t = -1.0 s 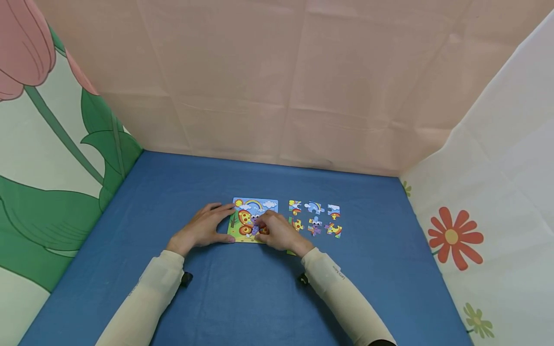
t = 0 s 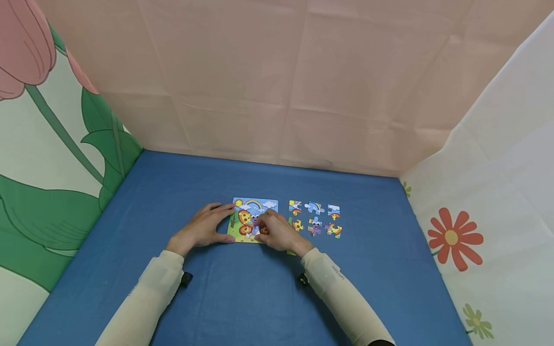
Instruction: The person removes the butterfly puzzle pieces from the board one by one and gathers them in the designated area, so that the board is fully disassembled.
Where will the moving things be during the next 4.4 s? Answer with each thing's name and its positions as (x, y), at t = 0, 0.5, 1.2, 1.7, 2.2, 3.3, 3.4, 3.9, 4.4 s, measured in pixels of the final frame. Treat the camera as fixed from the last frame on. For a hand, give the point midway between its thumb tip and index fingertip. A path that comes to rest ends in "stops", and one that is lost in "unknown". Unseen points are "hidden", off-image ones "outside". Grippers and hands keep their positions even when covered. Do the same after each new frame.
puzzle piece with purple butterfly body and orange wing: (252, 235) (251, 234) (251, 233) (256, 229) (271, 228) (304, 236) (307, 238) (317, 244) (316, 249)
right hand: (251, 231) (251, 231) (252, 228) (255, 226) (271, 226) (306, 235) (309, 238) (320, 244) (318, 249)

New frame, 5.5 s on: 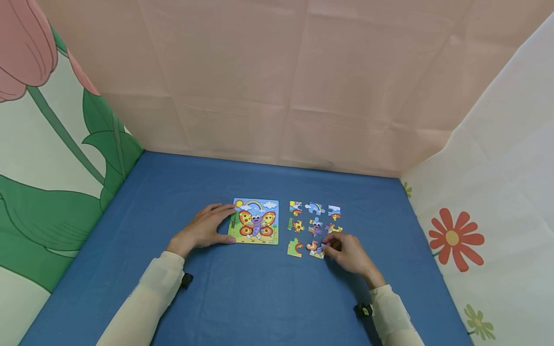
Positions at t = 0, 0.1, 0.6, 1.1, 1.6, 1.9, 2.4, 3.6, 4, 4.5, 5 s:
green corner puzzle piece with orange wing: (270, 236) (270, 236) (270, 236) (270, 236) (270, 236) (270, 236) (269, 235) (269, 232) (270, 233) (271, 233) (282, 233)
right hand: (318, 247) (318, 247) (316, 244) (293, 235) (273, 230) (265, 231) (263, 232) (263, 230) (263, 229) (264, 226) (279, 225)

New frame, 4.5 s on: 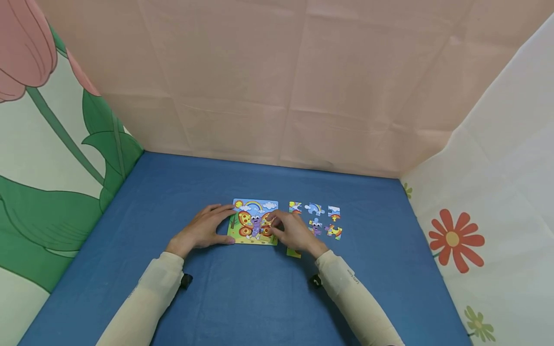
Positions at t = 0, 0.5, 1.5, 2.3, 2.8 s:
green corner puzzle piece with orange wing: (270, 234) (281, 233) (329, 250) (339, 256) (338, 255)
right hand: (264, 226) (278, 226) (325, 242) (334, 250) (333, 249)

